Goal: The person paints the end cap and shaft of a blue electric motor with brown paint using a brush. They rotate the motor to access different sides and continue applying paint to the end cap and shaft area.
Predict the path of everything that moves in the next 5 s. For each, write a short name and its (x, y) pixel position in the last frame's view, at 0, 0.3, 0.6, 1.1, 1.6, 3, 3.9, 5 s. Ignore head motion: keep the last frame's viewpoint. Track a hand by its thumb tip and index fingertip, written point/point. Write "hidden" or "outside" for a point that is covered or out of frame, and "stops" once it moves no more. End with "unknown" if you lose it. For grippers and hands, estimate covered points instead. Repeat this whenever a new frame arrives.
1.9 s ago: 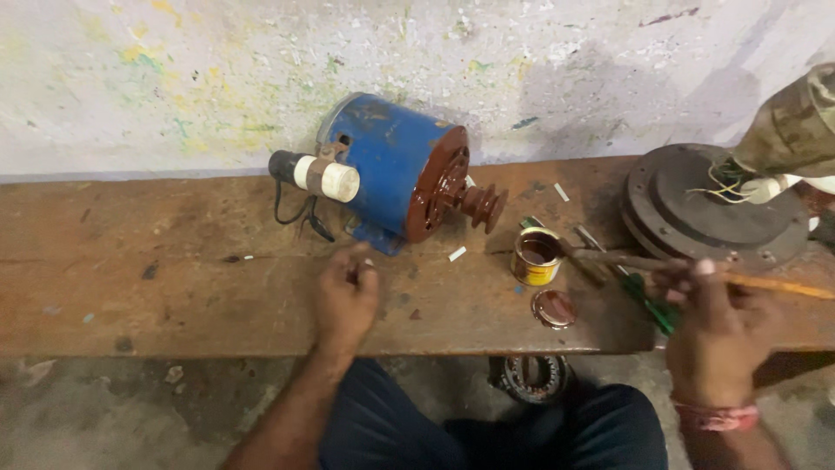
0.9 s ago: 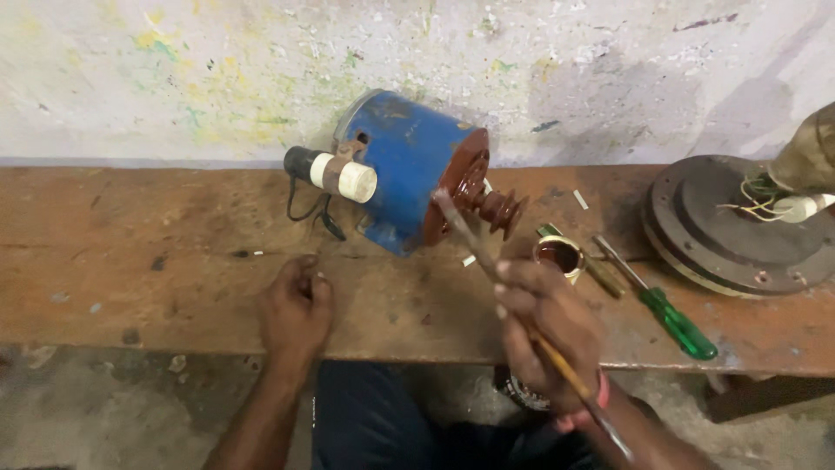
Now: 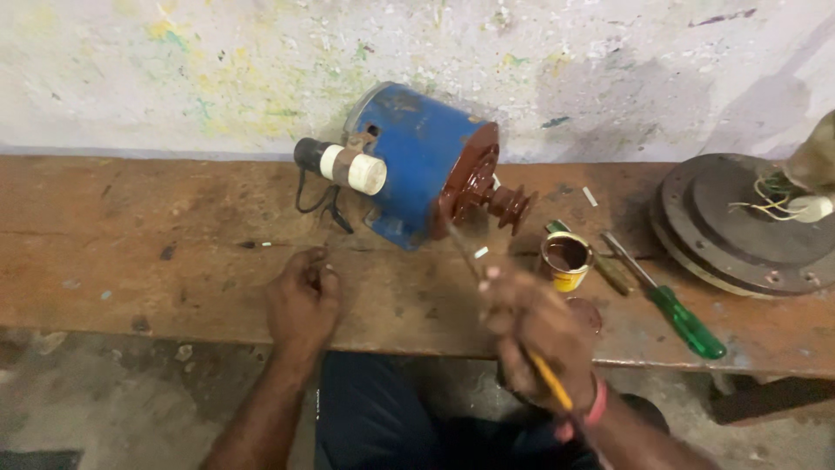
long paintbrush with orange handle: (524, 342) (531, 317) (529, 353) (535, 349) (668, 373) (641, 105) (679, 111) (654, 110)
small white strip: (480, 252) (480, 252) (480, 252) (482, 253) (461, 242) stops
left hand: (328, 269)/(321, 254) (328, 267)/(323, 251) (330, 269)/(324, 253) (331, 271)/(325, 255) (322, 271)/(317, 253) (309, 240)/(299, 223) (313, 239)/(305, 226) (313, 239)/(307, 228)
right hand: (503, 332)/(488, 314) (516, 316)/(512, 309) (513, 351)/(499, 340) (506, 325)/(502, 315) (619, 330)/(614, 320) (603, 104)/(602, 108) (615, 112)/(618, 107) (607, 116)/(624, 102)

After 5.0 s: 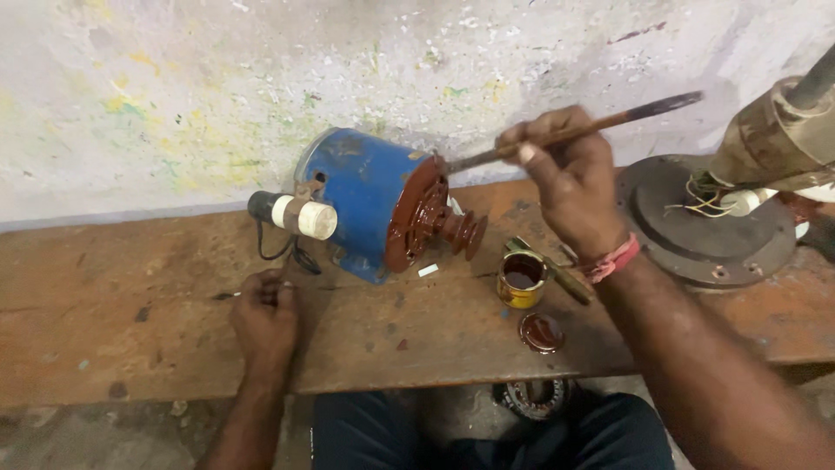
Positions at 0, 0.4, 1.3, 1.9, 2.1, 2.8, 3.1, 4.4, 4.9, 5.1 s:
long paintbrush with orange handle: (571, 133) (600, 128) (563, 133) (608, 144) (567, 158) (566, 277) (503, 399) (509, 341) (490, 358) (486, 356)
blue electric motor: (369, 202) (369, 202) (369, 202) (369, 202) (369, 202) (369, 202) (369, 202) (346, 214) (319, 232) (315, 228)
left hand: (285, 284)/(278, 274) (287, 286)/(280, 276) (288, 282)/(282, 274) (289, 284)/(283, 276) (289, 284)/(282, 274) (285, 287)/(280, 279) (257, 273)/(246, 261) (306, 154)/(314, 164) (243, 266)/(240, 201) (259, 299)/(235, 199)
right hand: (531, 142)/(543, 129) (550, 133)/(564, 125) (539, 133)/(538, 139) (567, 136)/(564, 144) (531, 151)/(530, 156) (506, 264)/(506, 257) (480, 383)/(481, 371) (526, 335)/(492, 334) (513, 364)/(483, 348) (498, 368)/(473, 351)

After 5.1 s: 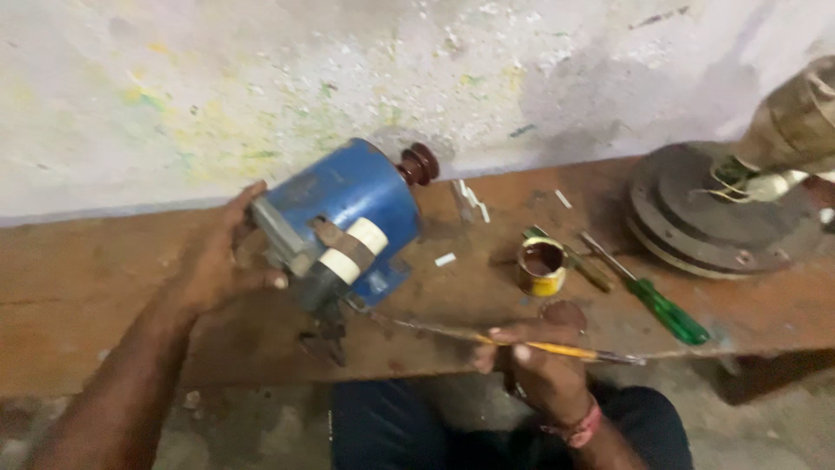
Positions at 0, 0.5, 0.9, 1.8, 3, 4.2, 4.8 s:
long paintbrush with orange handle: (511, 342) (482, 310) (457, 257) (573, 246) (690, 253) (635, 283) (464, 346)
blue electric motor: (339, 217) (345, 219) (347, 234) (363, 210) (356, 214) stops
left hand: (287, 286)/(262, 189) (319, 284)/(271, 209) (374, 323)/(268, 273) (413, 275)/(329, 247) (367, 329)/(342, 307) (319, 304)/(302, 294) (318, 304)/(303, 295)
right hand: (524, 354)/(498, 338) (449, 373)/(464, 315) (408, 288)/(432, 251) (559, 250)/(550, 207) (640, 252)/(632, 251) (632, 274)/(625, 268) (451, 332)/(449, 313)

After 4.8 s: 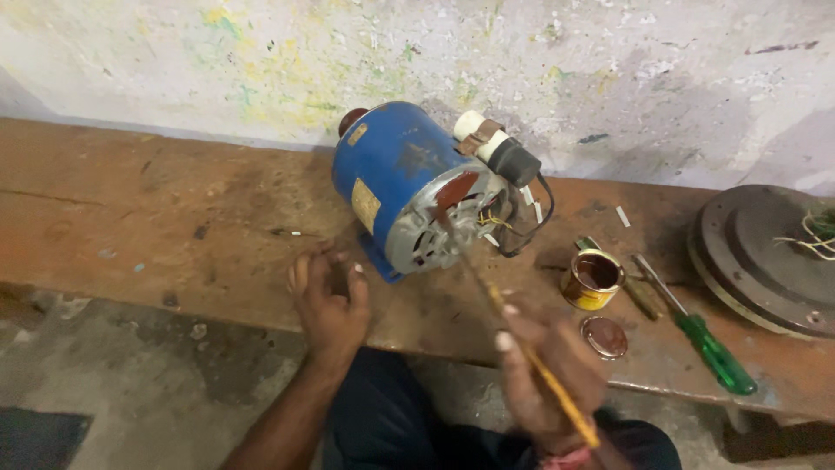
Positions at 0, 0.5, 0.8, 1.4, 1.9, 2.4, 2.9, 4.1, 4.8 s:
long paintbrush with orange handle: (522, 343) (557, 366) (514, 357) (597, 312) (602, 263) (556, 317) (530, 343) (612, 301) (625, 230)
right hand: (509, 326)/(513, 306) (521, 326)/(522, 301) (500, 329)/(499, 312) (551, 274)/(547, 265) (534, 219)/(526, 223) (509, 277)/(512, 284) (503, 313)/(503, 298) (562, 249)/(561, 233) (569, 205)/(561, 197)

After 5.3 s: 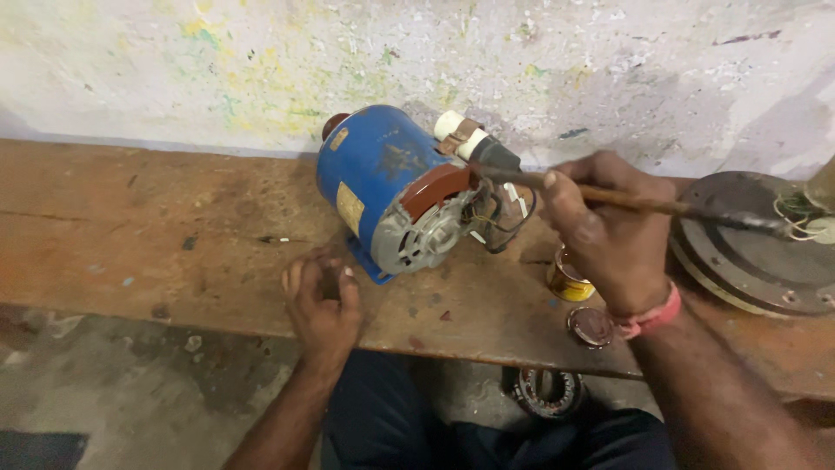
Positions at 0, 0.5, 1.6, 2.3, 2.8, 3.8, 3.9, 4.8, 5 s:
long paintbrush with orange handle: (624, 201) (645, 212) (655, 146) (615, 281) (579, 312) (581, 307) (592, 297) (605, 259) (608, 275)
right hand: (564, 168)/(557, 190) (574, 180)/(568, 192) (576, 130)/(565, 144) (570, 246)/(566, 243) (551, 287)/(554, 271) (541, 277)/(541, 264) (543, 259)/(544, 256) (527, 252)/(522, 232) (539, 252)/(541, 238)

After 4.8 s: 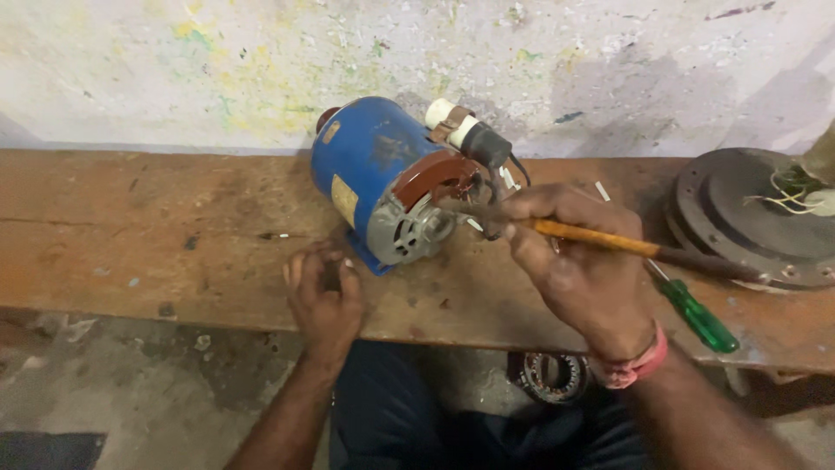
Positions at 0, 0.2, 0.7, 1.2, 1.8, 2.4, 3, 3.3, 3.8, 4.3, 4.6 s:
long paintbrush with orange handle: (598, 239) (601, 255) (621, 238) (549, 317) (487, 375) (219, 233) (253, 184) (229, 205) (330, 113) (240, 246) (278, 269)
left hand: (348, 263)/(339, 256) (348, 265)/(337, 257) (346, 263)/(337, 255) (348, 262)/(337, 255) (392, 339)/(373, 316) (331, 212)/(320, 197) (364, 169)/(350, 159) (348, 185)/(330, 175) (375, 174)/(365, 156) (337, 227)/(317, 212) (351, 233)/(341, 219)
right hand: (520, 235)/(514, 215) (532, 234)/(534, 220) (574, 209)/(569, 208) (509, 272)/(514, 256) (447, 331)/(447, 320) (467, 314)/(474, 305) (471, 317)/(478, 310) (468, 316)/(483, 316) (469, 315)/(485, 316) (468, 314)/(485, 315) (470, 314)/(481, 309)

